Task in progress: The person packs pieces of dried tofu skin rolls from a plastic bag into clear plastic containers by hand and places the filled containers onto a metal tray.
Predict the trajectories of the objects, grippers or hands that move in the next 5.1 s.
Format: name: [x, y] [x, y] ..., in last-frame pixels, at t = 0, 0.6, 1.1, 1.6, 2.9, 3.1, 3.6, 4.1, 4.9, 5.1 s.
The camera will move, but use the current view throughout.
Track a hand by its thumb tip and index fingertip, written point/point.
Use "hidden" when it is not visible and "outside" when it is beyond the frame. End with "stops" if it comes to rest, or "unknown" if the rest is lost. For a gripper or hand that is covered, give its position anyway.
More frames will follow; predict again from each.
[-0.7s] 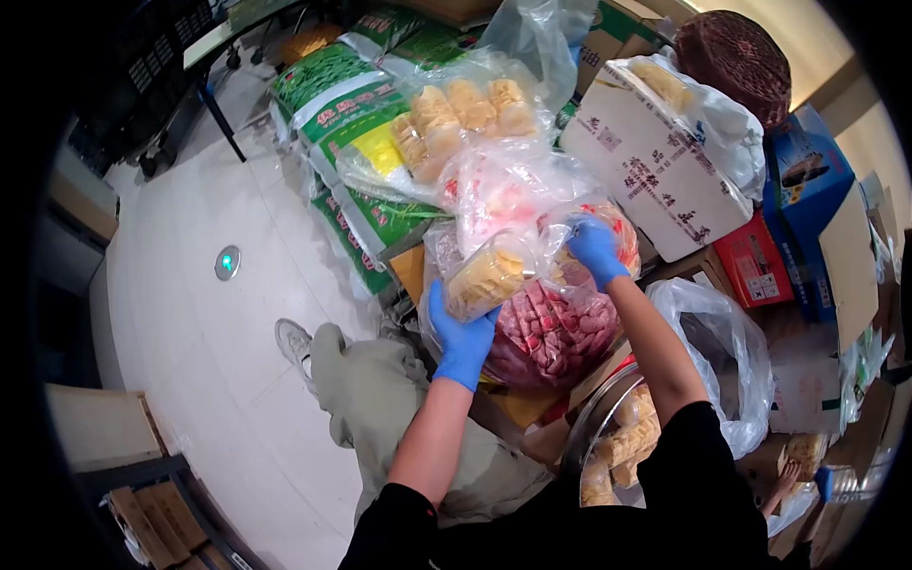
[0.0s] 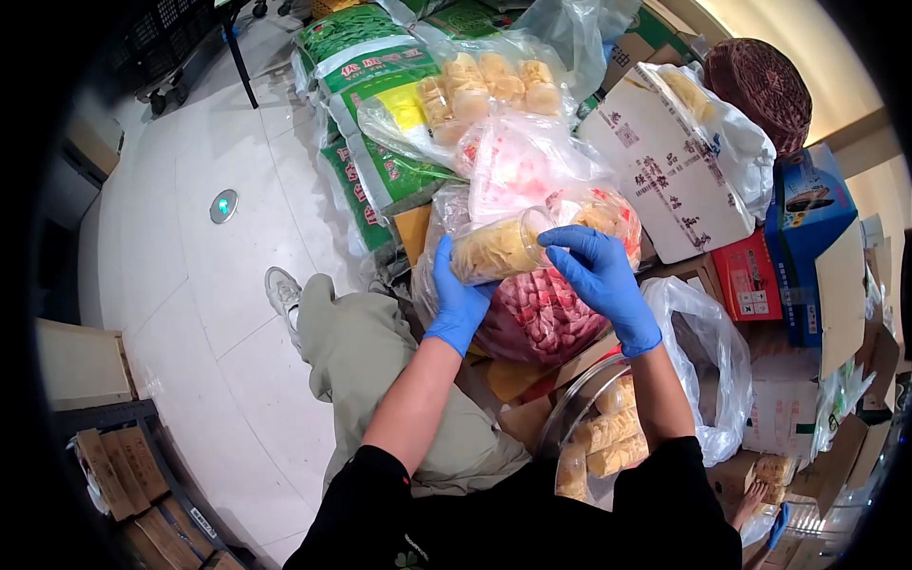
left hand: [445, 231]/[480, 222] [432, 235]/[465, 224] [432, 232]/[466, 219] [438, 233]/[471, 224] [452, 234]/[491, 226] [451, 235]/[491, 225] [449, 233]/[488, 225] [449, 233]/[477, 225] [460, 231]/[487, 224] [467, 232]/[494, 227]
right hand: [552, 252]/[545, 238] [582, 220]/[581, 212] [577, 220]/[579, 212] [586, 219]/[588, 217] [539, 265]/[533, 234] [547, 263]/[544, 229] [534, 274]/[534, 231] [585, 221]/[587, 218] [596, 216]/[596, 213] [602, 213]/[604, 209]

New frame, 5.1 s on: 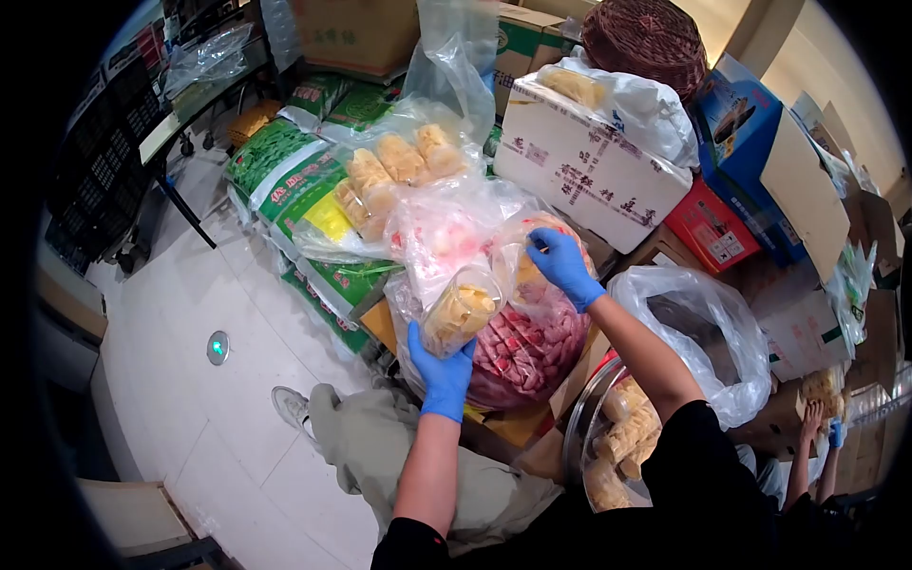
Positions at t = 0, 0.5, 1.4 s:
clear plastic jar of tofu skin: [460, 312] [464, 313] [479, 308]
piece of dried tofu skin: [532, 259] [547, 257] [492, 281]
left hand: [411, 318]/[436, 302] [411, 319]/[440, 304] [424, 313]/[456, 299]
right hand: [529, 245]/[531, 240] [565, 242]/[564, 240] [507, 273]/[499, 255]

